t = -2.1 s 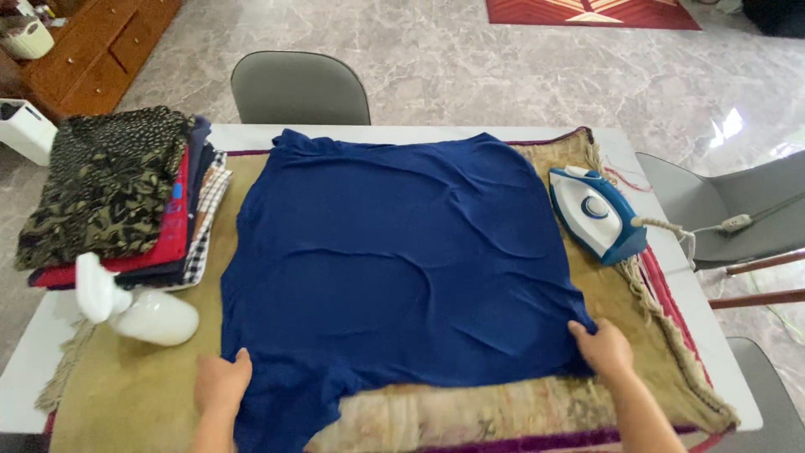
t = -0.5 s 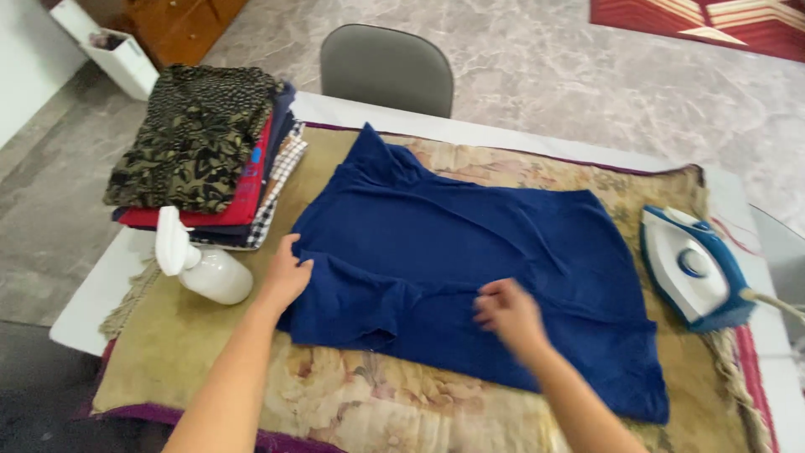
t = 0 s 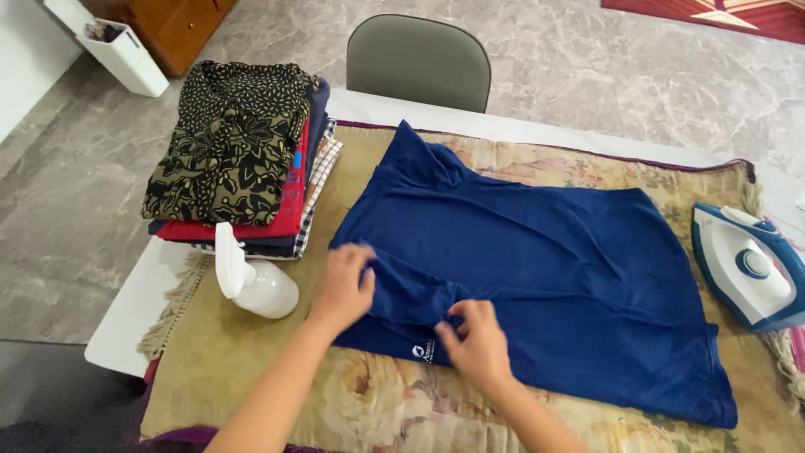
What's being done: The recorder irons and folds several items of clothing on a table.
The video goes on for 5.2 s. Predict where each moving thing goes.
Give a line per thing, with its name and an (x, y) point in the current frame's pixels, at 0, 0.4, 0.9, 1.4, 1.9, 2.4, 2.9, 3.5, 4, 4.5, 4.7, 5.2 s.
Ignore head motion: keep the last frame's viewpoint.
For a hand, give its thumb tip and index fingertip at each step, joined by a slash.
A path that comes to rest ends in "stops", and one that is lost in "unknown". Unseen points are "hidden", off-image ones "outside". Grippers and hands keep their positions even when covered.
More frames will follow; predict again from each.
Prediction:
navy blue T-shirt: (516, 277) (508, 277) (508, 275) (513, 272) (511, 271) (511, 271) (514, 275) (509, 268) (513, 264) (510, 271) (507, 303) (495, 308)
left hand: (370, 275)/(370, 254) (344, 302)/(354, 293) (357, 261)/(347, 250) (379, 263)/(389, 240) (386, 266)/(384, 255) (334, 307)/(316, 299) (313, 315)/(304, 307) (412, 275)/(400, 274) (382, 180)/(361, 172) (357, 181)/(360, 173) (339, 258)/(343, 243) (355, 283)/(342, 279)
right hand: (446, 318)/(460, 310) (450, 324)/(448, 319) (449, 295)/(469, 286) (629, 313)/(620, 292) (671, 321)/(673, 308) (712, 392)/(721, 398) (722, 389)/(730, 389) (645, 315)/(664, 290) (624, 200)/(607, 188) (694, 227)/(705, 219) (698, 328)/(699, 307) (675, 321)/(682, 314)

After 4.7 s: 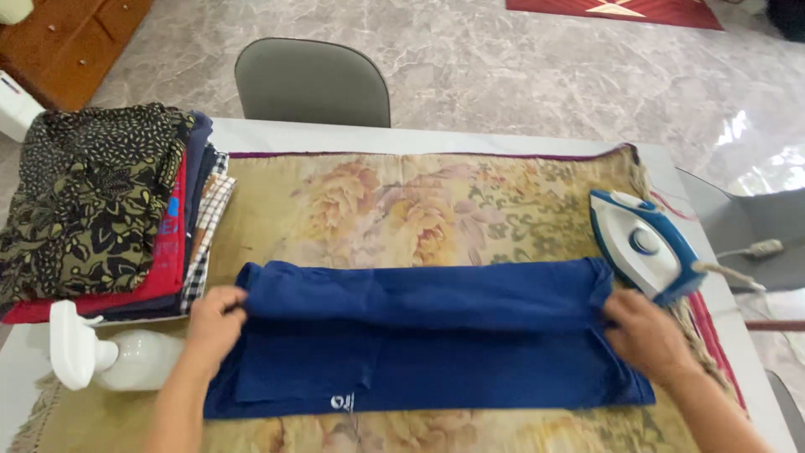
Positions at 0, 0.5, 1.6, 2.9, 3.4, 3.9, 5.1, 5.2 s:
navy blue T-shirt: (425, 333) (417, 336) (423, 339) (428, 334) (426, 337) (433, 337) (454, 322) (441, 320)
left hand: (242, 311)/(246, 292) (265, 335)/(252, 332) (233, 282)/(241, 269) (240, 293)/(240, 270) (237, 293)/(236, 271) (403, 259)/(407, 245) (610, 263)/(605, 262) (613, 267)/(614, 259)
right hand: (612, 329)/(609, 307) (595, 321)/(600, 312) (590, 266)/(588, 268) (594, 272)/(587, 262) (609, 270)/(616, 268) (614, 266)/(635, 264) (665, 298)/(663, 298) (631, 328)/(645, 324)

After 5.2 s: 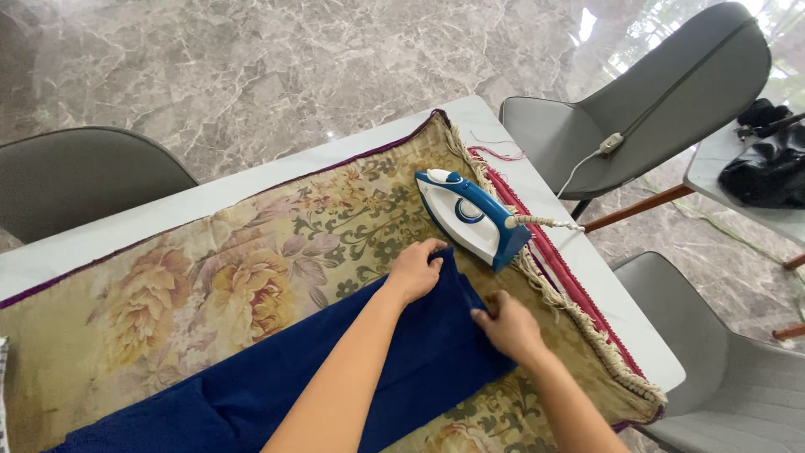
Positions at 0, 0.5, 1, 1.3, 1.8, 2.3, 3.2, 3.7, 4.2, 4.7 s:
navy blue T-shirt: (296, 384) (271, 411) (284, 406) (300, 387) (266, 427) (284, 399) (254, 420) (254, 420) (267, 422) (252, 426)
blue and white iron: (472, 216) (472, 216) (472, 216) (472, 216) (472, 216) (472, 216) (293, 416) (411, 328) (424, 341) outside
left hand: (440, 259)/(442, 248) (417, 346)/(420, 314) outside outside outside outside/(269, 444) outside outside outside outside
right hand: (478, 309)/(491, 298) (446, 343)/(439, 315) (362, 374)/(354, 359) (239, 436)/(223, 420) (367, 397)/(346, 367) (481, 336)/(469, 329) outside/(272, 403) (380, 308)/(418, 296) (389, 336)/(430, 310) outside

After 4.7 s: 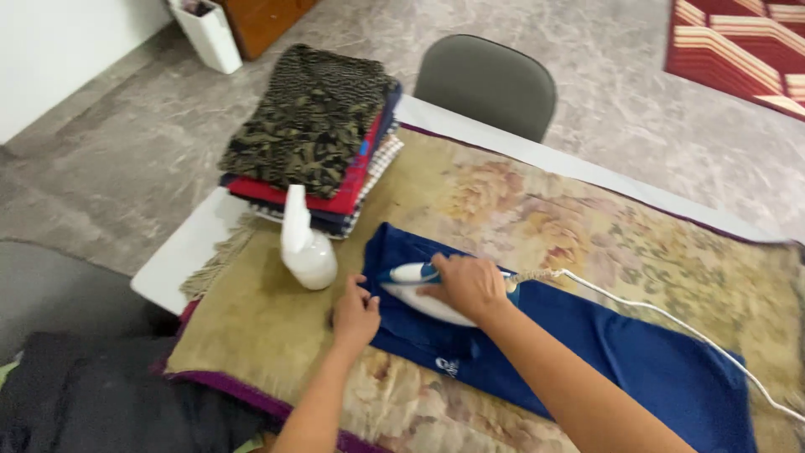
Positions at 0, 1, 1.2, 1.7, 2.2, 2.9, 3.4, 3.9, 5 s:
blue and white iron: (443, 289) (413, 326) (403, 315) (407, 340) (426, 261) (689, 392) (728, 420) (759, 422) (789, 298)
left hand: (375, 298)/(361, 276) (315, 311)/(320, 306) (313, 313)/(318, 306) (308, 314)/(314, 307) (363, 295)/(368, 290) (514, 332)/(513, 305) (620, 369)/(621, 326) (635, 376)/(633, 333) (640, 394)/(630, 349)
right hand: (418, 293)/(439, 268) (390, 334)/(413, 305) (378, 314)/(406, 294) (388, 343)/(412, 313) (405, 251)/(434, 238) (667, 351)/(708, 374) (710, 386)/(753, 412) (732, 386)/(770, 408) (787, 342)/outside

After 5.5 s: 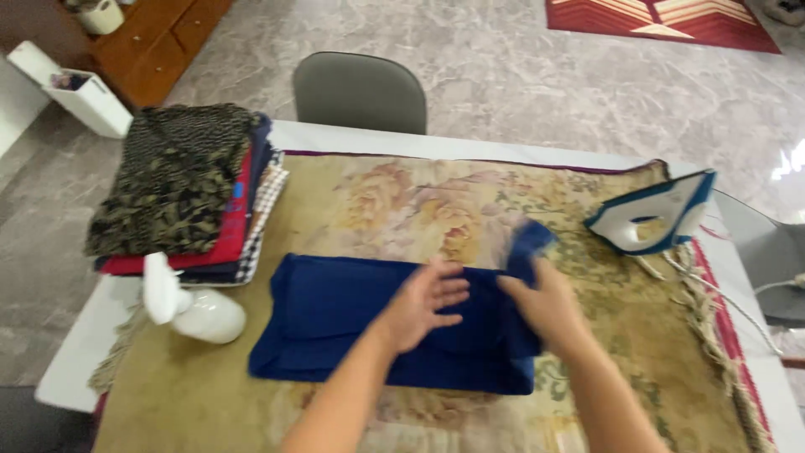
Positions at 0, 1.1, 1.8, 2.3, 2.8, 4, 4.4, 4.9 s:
navy blue T-shirt: (402, 321) (360, 312) (419, 273) (498, 310) (490, 309) (503, 306) (496, 303) (481, 271)
blue and white iron: (654, 220) (654, 220) (654, 220) (654, 220) (623, 228) (602, 306) (683, 284) (642, 243)
left hand: (434, 262)/(462, 271) (377, 330)/(375, 293) (336, 252)/(331, 247) (400, 307)/(404, 296) (403, 332)/(396, 323) (553, 387)/(537, 352) (602, 334)/(596, 292) (400, 262)/(409, 247)
right hand: (504, 279)/(525, 261) (387, 309)/(387, 280) (494, 263)/(491, 237) (643, 293)/(663, 279) (625, 237)/(643, 217) (574, 291)/(599, 277) (668, 257)/(704, 254) (620, 221)/(664, 216)

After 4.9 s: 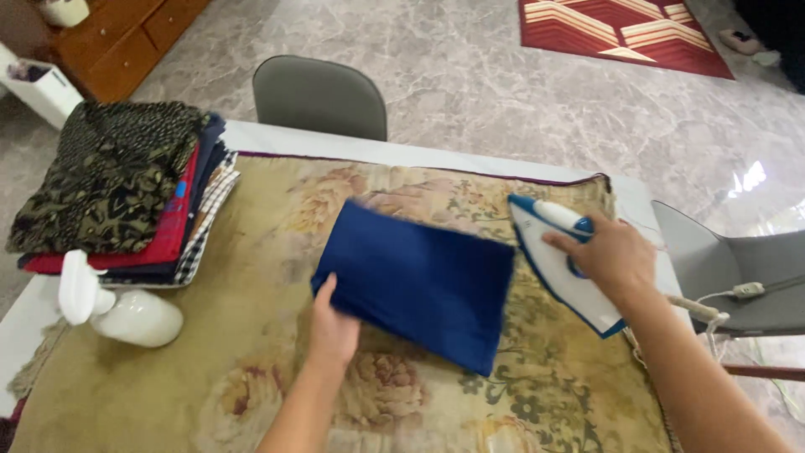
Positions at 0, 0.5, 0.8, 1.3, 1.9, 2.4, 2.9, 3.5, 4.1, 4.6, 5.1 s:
navy blue T-shirt: (418, 284) (390, 301) (390, 301) (390, 301) (400, 300) (420, 280) (405, 242) (155, 126) (109, 163) (81, 160) (12, 172)
blue and white iron: (569, 258) (409, 295) (424, 311) (492, 323) (499, 332) (567, 219) (555, 234) (555, 234) hidden hidden hidden
left hand: (332, 276)/(344, 261) (317, 344)/(321, 336) (311, 311)/(308, 310) (327, 298)/(339, 278) (333, 287)/(317, 272) (376, 240)/(374, 221) (397, 197)/(397, 173) (82, 86)/(112, 68) (58, 235)/(74, 213) (54, 253)/(68, 231) outside
right hand: (542, 237)/(585, 233) (372, 293)/(397, 271) (384, 293)/(415, 277) (465, 282)/(500, 283) (472, 301)/(506, 306) (569, 228)/(583, 224) (555, 260)/(596, 256) (266, 89)/(238, 104) (197, 129)/(191, 134) (168, 131)/(188, 103) outside

